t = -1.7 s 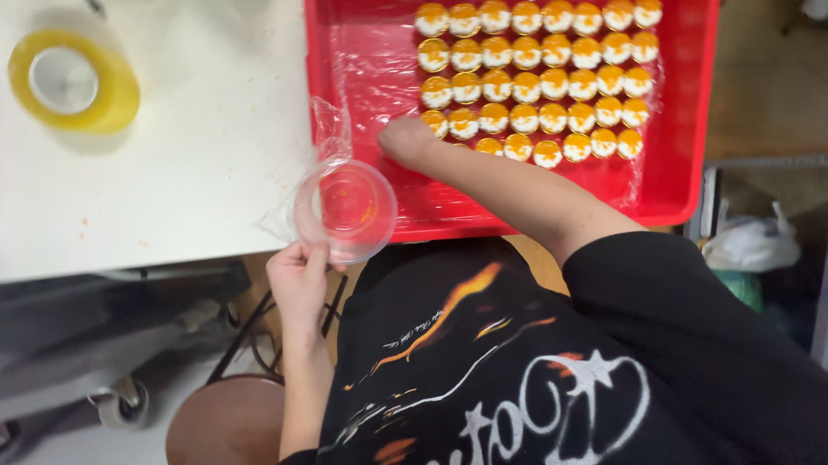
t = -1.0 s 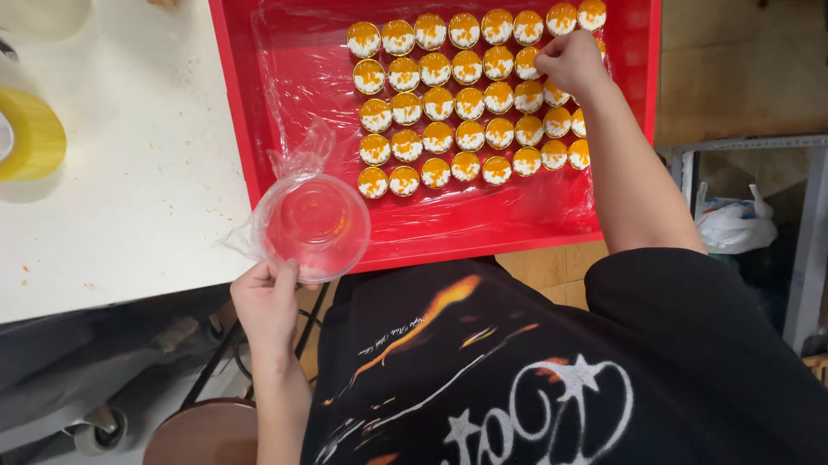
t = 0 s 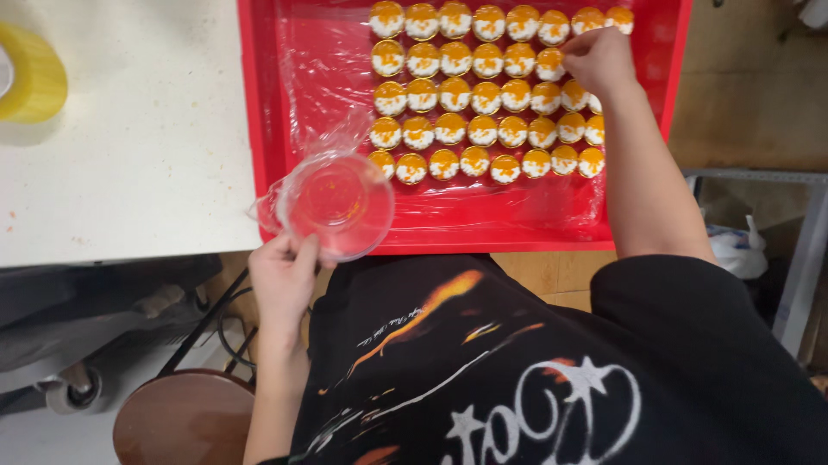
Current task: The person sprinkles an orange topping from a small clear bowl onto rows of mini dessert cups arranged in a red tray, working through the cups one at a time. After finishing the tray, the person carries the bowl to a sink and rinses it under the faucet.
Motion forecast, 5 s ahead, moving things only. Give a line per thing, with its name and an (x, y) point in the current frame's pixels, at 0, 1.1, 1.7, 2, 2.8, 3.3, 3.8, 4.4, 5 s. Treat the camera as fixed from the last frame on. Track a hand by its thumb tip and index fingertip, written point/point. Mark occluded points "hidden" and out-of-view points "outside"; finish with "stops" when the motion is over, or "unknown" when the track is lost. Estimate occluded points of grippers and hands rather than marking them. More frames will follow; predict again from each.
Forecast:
small clear plastic bowl with cling film: (336, 207) (383, 167) (356, 173) (339, 163) (345, 205) (357, 206) (368, 198) (402, 168) (393, 149)
left hand: (315, 237)/(320, 257) (370, 205)/(364, 216) (327, 198)/(327, 221) (309, 190)/(314, 210) (322, 231)/(325, 257) (333, 234)/(336, 257) (344, 227)/(350, 249) (379, 196)/(369, 222) (365, 179)/(363, 202)
right hand: (568, 55)/(566, 45) (376, 198)/(386, 206) (390, 185)/(366, 174) (523, 163)/(499, 153) (597, 123)/(588, 117) (592, 119)/(592, 121) (606, 114)/(609, 111) (434, 187)/(425, 172) (388, 185)/(387, 140)

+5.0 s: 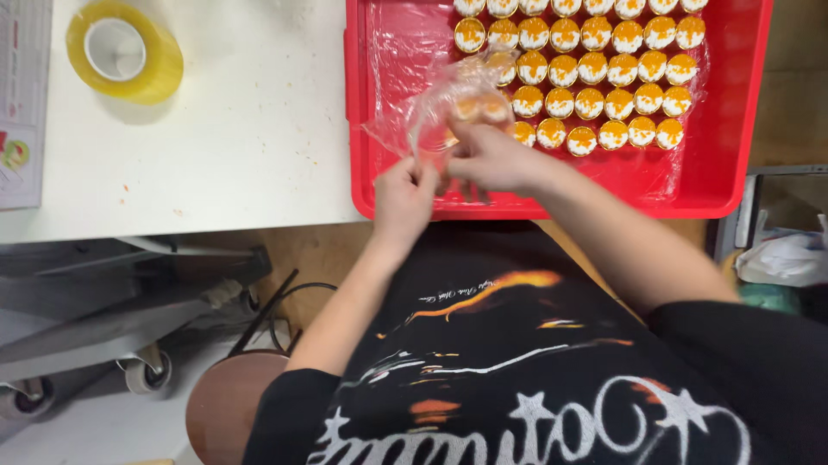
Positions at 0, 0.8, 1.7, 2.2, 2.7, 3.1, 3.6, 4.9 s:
small clear plastic bowl with cling film: (458, 132) (466, 148) (469, 152) (478, 149) (461, 166) (406, 154) (395, 189) (414, 203)
left hand: (429, 163)/(426, 186) (433, 193)/(424, 204) (436, 166)/(423, 180) (444, 168)/(434, 179) (425, 180)/(415, 191) (373, 178)/(372, 200) (372, 217)/(377, 237) (394, 232)/(403, 249)
right hand: (452, 169)/(449, 126) (436, 187)/(442, 188) (460, 164)/(464, 154) (464, 179)/(468, 175) (434, 173)/(426, 190) (537, 142)/(497, 148) (546, 60)/(530, 64) (502, 88)/(502, 86)

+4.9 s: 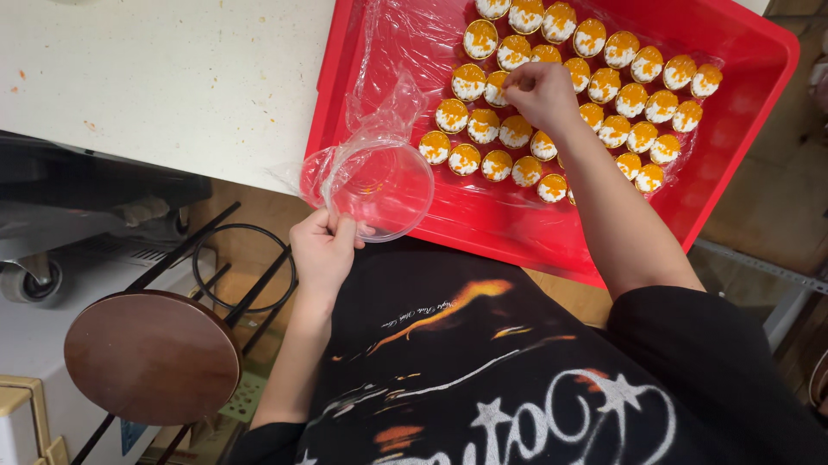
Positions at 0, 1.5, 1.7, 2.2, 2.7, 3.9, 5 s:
small clear plastic bowl with cling film: (378, 189) (423, 167) (424, 164) (407, 172) (354, 165) (378, 182) (397, 161)
left hand: (349, 213)/(353, 234) (401, 195)/(394, 203) (400, 192)/(389, 206) (380, 198)/(371, 224) (329, 192)/(329, 216) (352, 206)/(356, 225) (362, 177)/(355, 198)
right hand: (508, 92)/(508, 90) (387, 171)/(398, 180) (389, 169)/(398, 181) (430, 167)/(404, 182) (523, 161)/(505, 157) (474, 150)/(477, 147) (371, 180)/(381, 151)

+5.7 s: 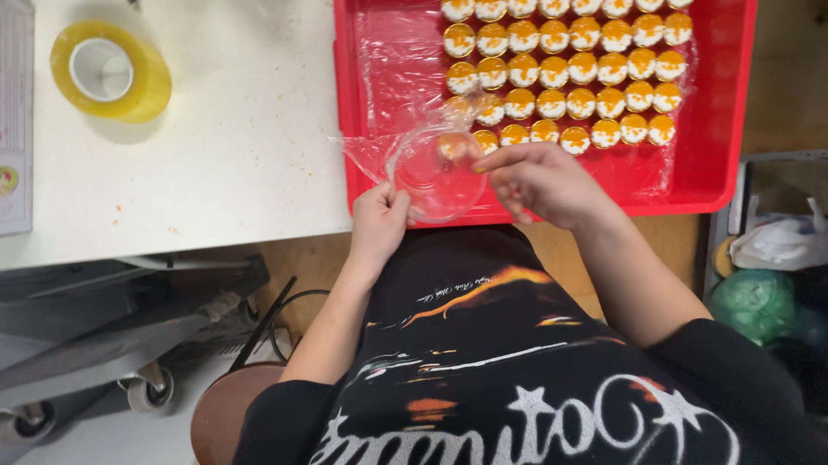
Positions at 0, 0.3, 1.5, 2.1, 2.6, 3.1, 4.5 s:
small clear plastic bowl with cling film: (437, 172) (437, 156) (447, 182) (450, 164) (477, 138) (452, 162) (430, 143)
left hand: (404, 190)/(399, 213) (405, 175)/(403, 196) (423, 204)/(427, 223) (421, 191)/(422, 213) (447, 176)/(438, 196) (428, 193)/(422, 203) (400, 164)/(398, 190)
right hand: (501, 177)/(479, 172) (596, 138)/(576, 136) (607, 116)/(608, 112) (582, 70)/(588, 82) (497, 173)/(495, 136) (423, 190)/(431, 202) outside

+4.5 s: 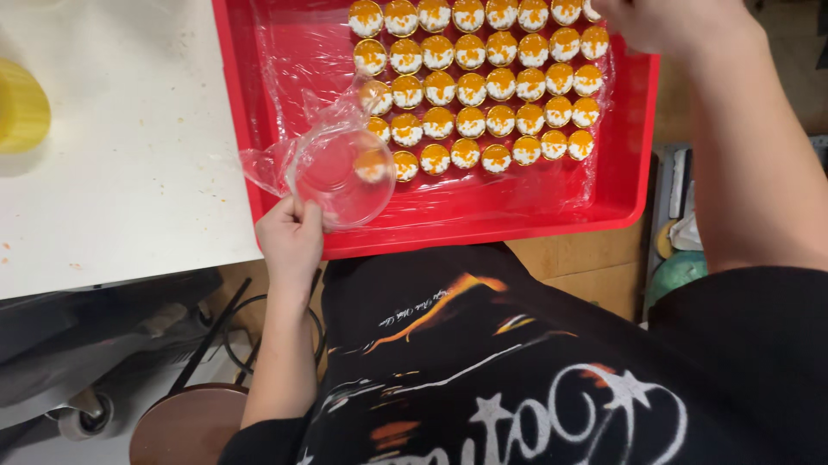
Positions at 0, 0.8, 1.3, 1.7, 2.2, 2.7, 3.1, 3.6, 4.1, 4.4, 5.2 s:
small clear plastic bowl with cling film: (342, 177) (373, 185) (395, 169) (379, 163) (369, 191) (340, 173) (317, 182) (315, 209) (308, 231) (305, 228) (401, 188)
left hand: (311, 201)/(310, 228) (342, 209)/(337, 236) (370, 191)/(364, 220) (346, 189)/(334, 161) (365, 208)/(320, 163) (321, 202)/(281, 164) (296, 212)/(254, 179) (301, 241)/(254, 220) (296, 260)/(251, 239) (288, 260)/(247, 236) (384, 206)/(347, 153)
right hand: (599, 11)/(613, 13) (590, 23)/(595, 21) (394, 239)/(381, 185) (399, 215)/(391, 207) (362, 240)/(383, 210) (428, 151)/(349, 162) (517, 107)/(517, 98) (459, 22)/(473, 28) (408, 20)/(411, 12) (426, 11)/outside (439, 217)/(423, 182)

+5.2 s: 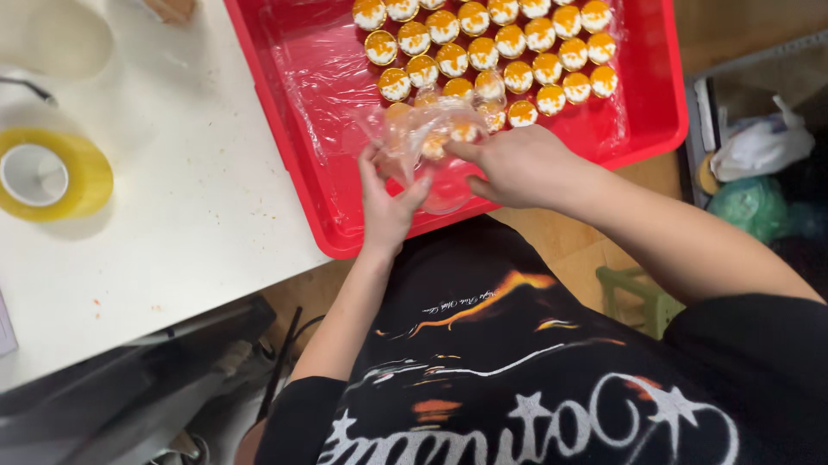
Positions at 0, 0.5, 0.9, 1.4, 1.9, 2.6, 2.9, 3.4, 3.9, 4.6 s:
small clear plastic bowl with cling film: (440, 158) (435, 164) (424, 139) (389, 166) (426, 181) (435, 164) (452, 137) (439, 163) (434, 144) (487, 119)
left hand: (428, 178)/(382, 138) (444, 190)/(398, 139) (404, 166)/(356, 125) (379, 191)/(324, 175) (427, 207)/(365, 201) (428, 191)/(379, 179) (437, 159)/(394, 140) (436, 187)/(389, 148) (414, 161)/(378, 125) (476, 138)/(418, 121)
right hand: (484, 175)/(460, 146) (462, 209)/(448, 193) (478, 177)/(434, 151) (582, 60)/(586, 86) (513, 79)/(522, 82) (534, 50)/(530, 49) (493, 154)/(468, 129) (415, 199)/(394, 187) (565, 161)/(549, 163) (543, 108)/(543, 118)

